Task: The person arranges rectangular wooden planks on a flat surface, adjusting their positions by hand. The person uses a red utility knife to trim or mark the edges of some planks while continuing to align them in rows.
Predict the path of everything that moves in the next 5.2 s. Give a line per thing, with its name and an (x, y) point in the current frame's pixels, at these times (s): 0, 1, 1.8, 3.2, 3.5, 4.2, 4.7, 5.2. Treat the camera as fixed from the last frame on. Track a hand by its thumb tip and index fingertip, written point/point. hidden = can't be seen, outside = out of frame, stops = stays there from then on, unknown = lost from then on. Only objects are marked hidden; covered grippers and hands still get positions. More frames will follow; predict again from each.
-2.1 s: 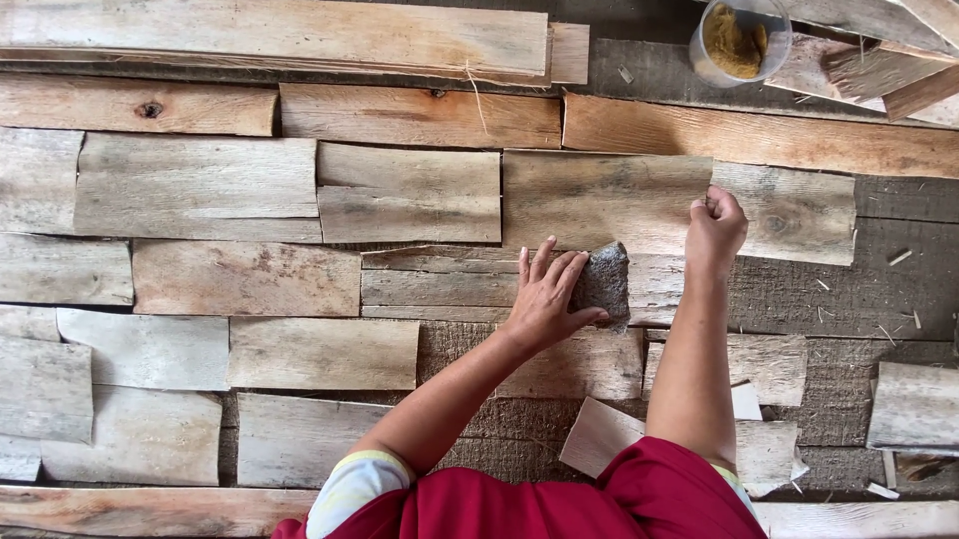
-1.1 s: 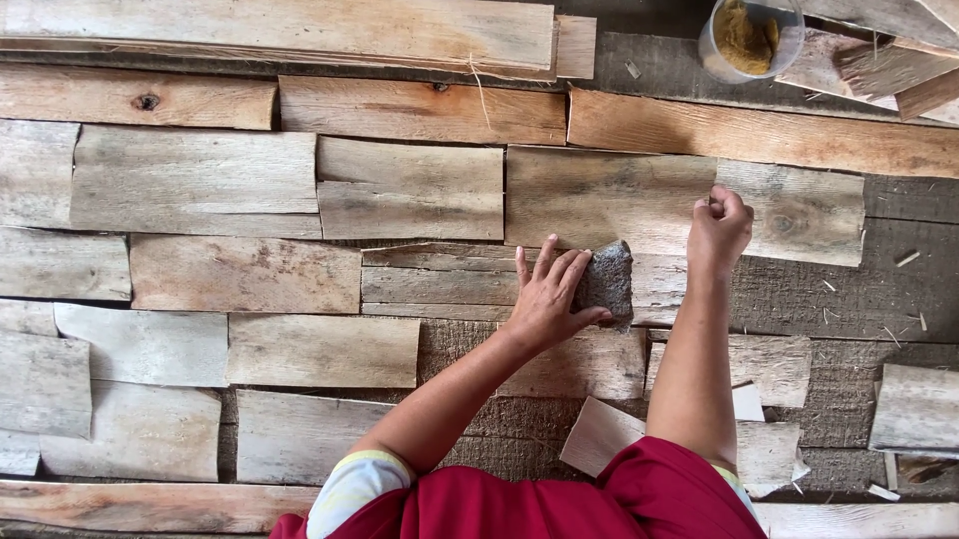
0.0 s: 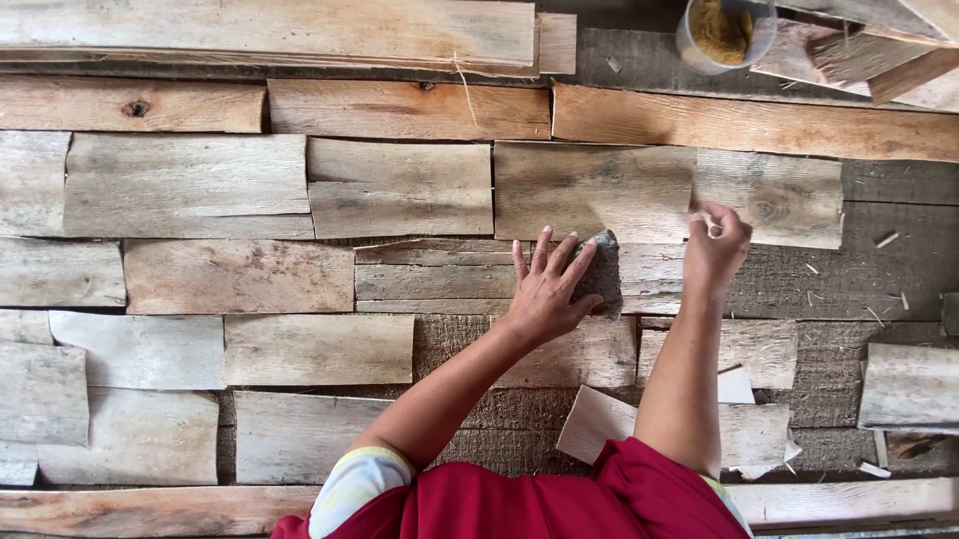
red utility knife: hidden (667, 435) (667, 424) (717, 264) (794, 250) (852, 234) (864, 231) (886, 210)
pale veneer sheet with round knot: (769, 198) (769, 198) (769, 198) (769, 198) (769, 198) (744, 190) stops
small pinkish veneer sheet: (602, 430) (624, 439) (591, 411) (601, 441) stops
left hand: (601, 303)/(592, 242) (577, 466)/(591, 425) (623, 426)/(617, 418) (693, 286)/(697, 260) (689, 260)/(700, 232) (693, 236)/(679, 196) stops
right hand: (696, 223)/(701, 209) (676, 431)/(681, 415) (674, 453)/(676, 429) (713, 281)/(717, 261) (775, 249)/(781, 255) (833, 225)/(842, 225) (844, 225)/(854, 220) (856, 211)/(891, 207)

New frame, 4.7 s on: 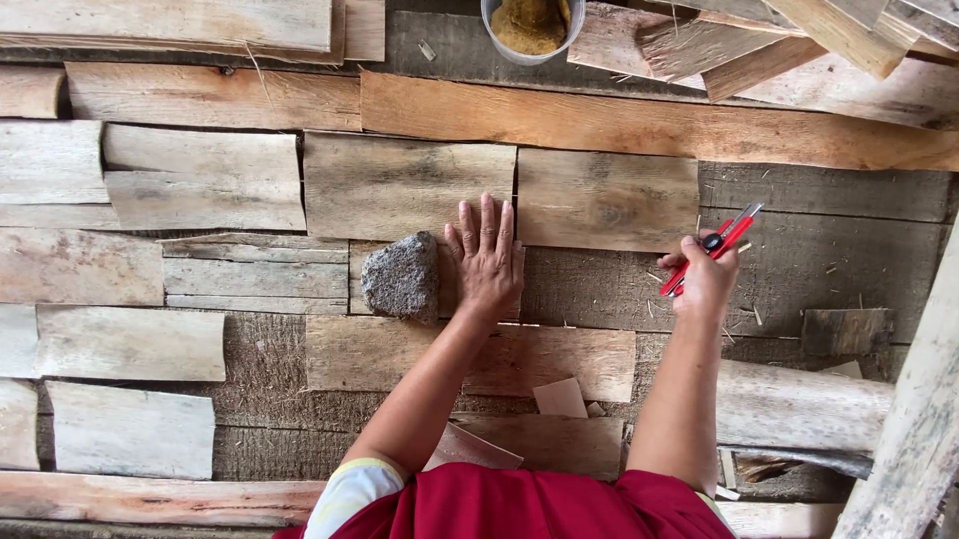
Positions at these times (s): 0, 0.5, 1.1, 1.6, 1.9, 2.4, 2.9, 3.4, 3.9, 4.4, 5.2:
red utility knife: (713, 249) (722, 227) (487, 145) (474, 144) (467, 145) (445, 132) (448, 137) (437, 160) (434, 155) (433, 156) (541, 203)
left hand: (517, 245)/(508, 202) (521, 244)/(513, 203) (523, 244)/(511, 205) (526, 250)/(514, 205) (528, 289)/(518, 252) (370, 161)/(354, 118) (379, 148)/(360, 117) (378, 158)/(371, 149) (373, 159)/(363, 141) (371, 158)/(362, 142) (326, 241)/(320, 230)
right hand: (693, 240)/(707, 236) (692, 228)/(729, 224) (488, 177)/(493, 136) (474, 173)/(479, 137) (469, 173)/(469, 140) (449, 162)/(448, 130) (448, 162)/(453, 124) (445, 188)/(438, 154) (443, 183)/(438, 150) (443, 185)/(438, 152) (516, 218)/(536, 213)

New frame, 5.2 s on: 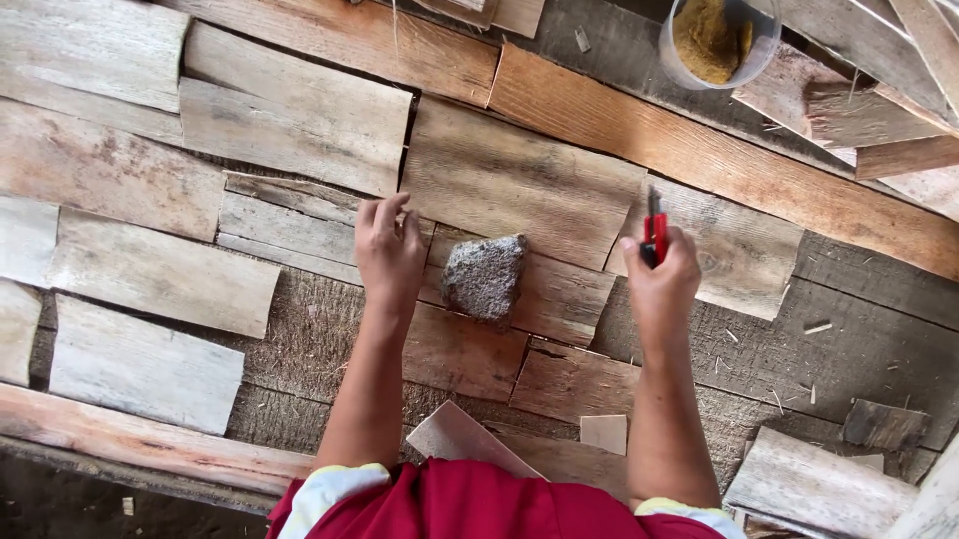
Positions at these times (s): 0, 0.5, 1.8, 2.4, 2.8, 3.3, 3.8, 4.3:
red utility knife: (655, 235) (645, 249) (631, 229) (628, 228) (627, 227) (647, 271) (624, 313) (771, 309)
left hand: (411, 215)/(408, 202) (403, 217)/(398, 211) (407, 193)/(394, 200) (403, 192)/(394, 199) (403, 193)/(394, 201) (463, 216)/(467, 211) (585, 314)/(596, 299) (627, 279)/(626, 234)
right hand: (622, 243)/(646, 243) (611, 255)/(639, 248) (600, 240)/(619, 243) (595, 242)/(618, 243) (597, 244)/(620, 244) (620, 271)/(637, 278) (611, 326)/(627, 315) (741, 303)/(778, 305)

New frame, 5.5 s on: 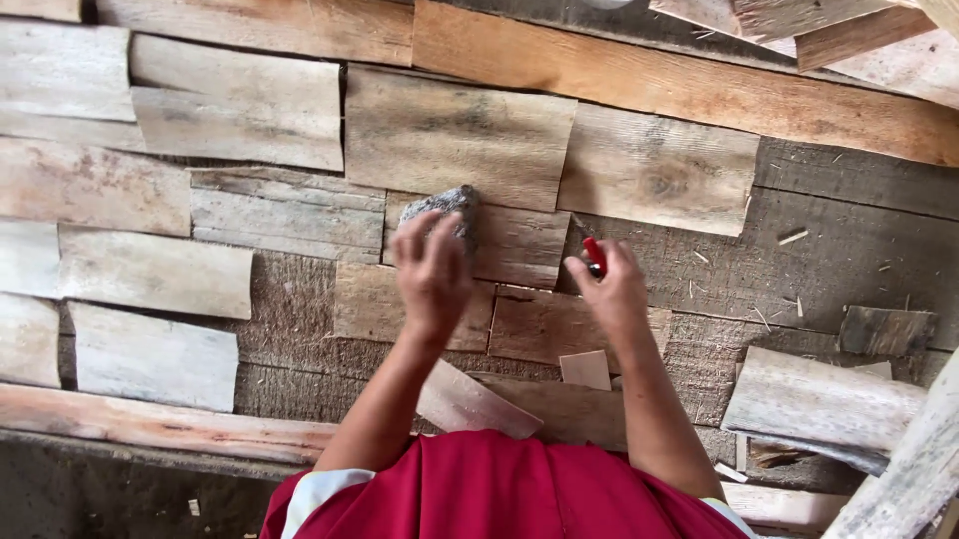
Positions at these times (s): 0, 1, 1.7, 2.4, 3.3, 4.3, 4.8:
rough grey stone: (442, 217) (442, 217) (442, 217) (442, 217) (434, 236) (410, 307) (415, 308)
red utility knife: (593, 253) (532, 301) (512, 297) (537, 247) (441, 263) (421, 334) (484, 234)
brown speckled veneer strip: (414, 307) (407, 314) (411, 319) (397, 323) stops
cracked tan veneer strip: (577, 329) (585, 347) (580, 354) stops
left hand: (451, 242)/(461, 214) (364, 290)/(337, 269) (407, 280)/(397, 271) (491, 281)/(425, 200) (463, 178)/(462, 167) (456, 165)/(462, 167) (456, 165)/(459, 166)
right hand: (563, 265)/(587, 260) (520, 325)/(534, 307) (485, 316)/(502, 302) (524, 260)/(543, 246) (423, 291)/(433, 222) (409, 363)/(405, 304) (486, 245)/(491, 232)

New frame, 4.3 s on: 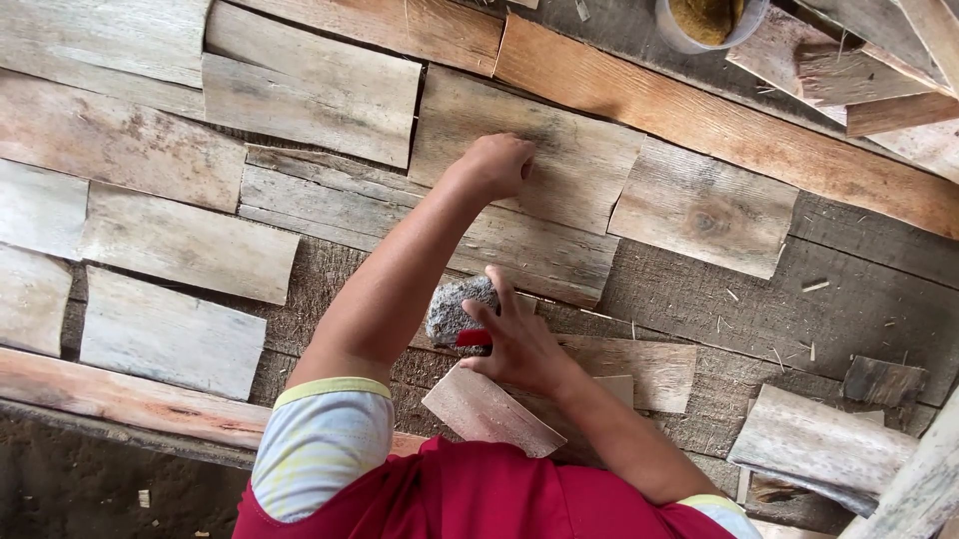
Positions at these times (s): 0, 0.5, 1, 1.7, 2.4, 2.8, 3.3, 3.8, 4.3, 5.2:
rough grey stone: (460, 310) (464, 311) (464, 311) (464, 311) (464, 311) (460, 311) (512, 256) (533, 241) stops
red utility knife: (478, 338) (541, 246) (541, 250) (543, 249) (507, 332) (492, 333) (526, 280) (581, 269) (624, 307) (615, 359)
left hand: (515, 175)/(521, 178) (514, 175)/(517, 176) (513, 174)/(517, 176) (512, 192)/(518, 173) (515, 186)/(522, 164) (512, 189)/(521, 163) (508, 208)/(522, 165) (521, 182)/(526, 173) (499, 306)/(494, 274) (432, 319)/(385, 286)
right hand: (462, 367)/(466, 306) (543, 257)/(547, 245) (536, 256)/(544, 240) (540, 255)/(548, 246) (464, 367)/(464, 285) (469, 364)/(446, 291) (506, 307)/(516, 230) (536, 266)/(567, 214) (602, 312)/(623, 288) (604, 371)/(614, 346)

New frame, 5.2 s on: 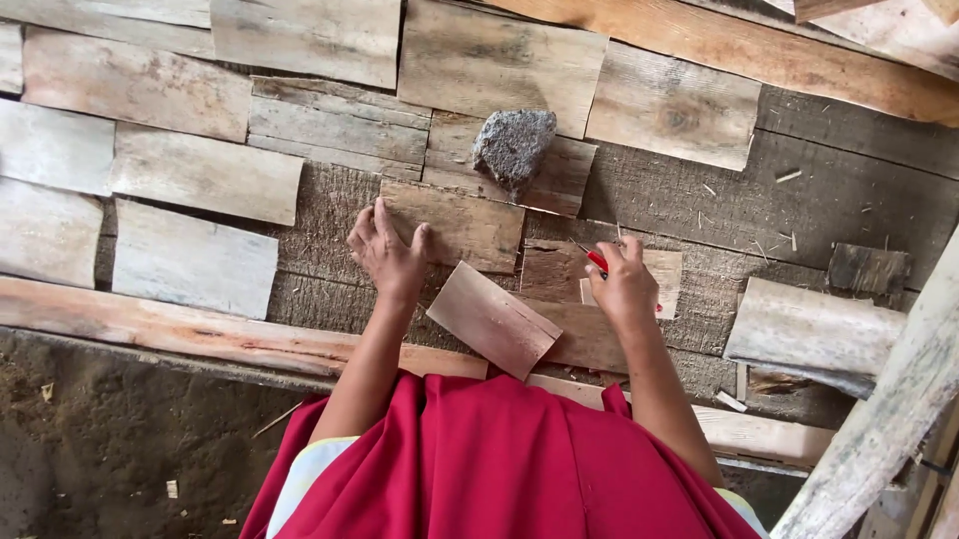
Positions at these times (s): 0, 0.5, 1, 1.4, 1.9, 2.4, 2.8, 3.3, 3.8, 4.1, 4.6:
red utility knife: (599, 262) (511, 261) (601, 246) (686, 302) (746, 276) (720, 290) (711, 304) (567, 336) (655, 303) (747, 252) (728, 230)
small pinkish veneer sheet: (493, 320) (493, 320) (493, 320) (493, 320) (493, 320) (493, 320) (487, 326) (496, 335) (578, 264) (665, 202) (650, 194)
brown speckled veneer strip: (450, 228) (439, 247) (491, 235) (562, 296) (653, 238) (616, 299) (612, 329) stops
left hand: (425, 232)/(379, 201) (388, 231)/(369, 222) (407, 240)/(396, 224) (492, 264)/(489, 246) (558, 262)/(558, 238) (514, 265)/(528, 257) (459, 304)/(447, 274) (476, 323)/(460, 294) (535, 256)/(519, 229) (592, 234)/(604, 195) (598, 222)/(607, 193)
right hand: (590, 274)/(597, 250) (502, 268)/(513, 249) (566, 256)/(588, 238) (661, 301)/(667, 292) (723, 267)/(738, 250) (691, 299)/(696, 279) (694, 320)/(701, 305) (555, 353)/(562, 335) (632, 295)/(648, 284) (721, 236)/(739, 225) (705, 219)/(722, 209)

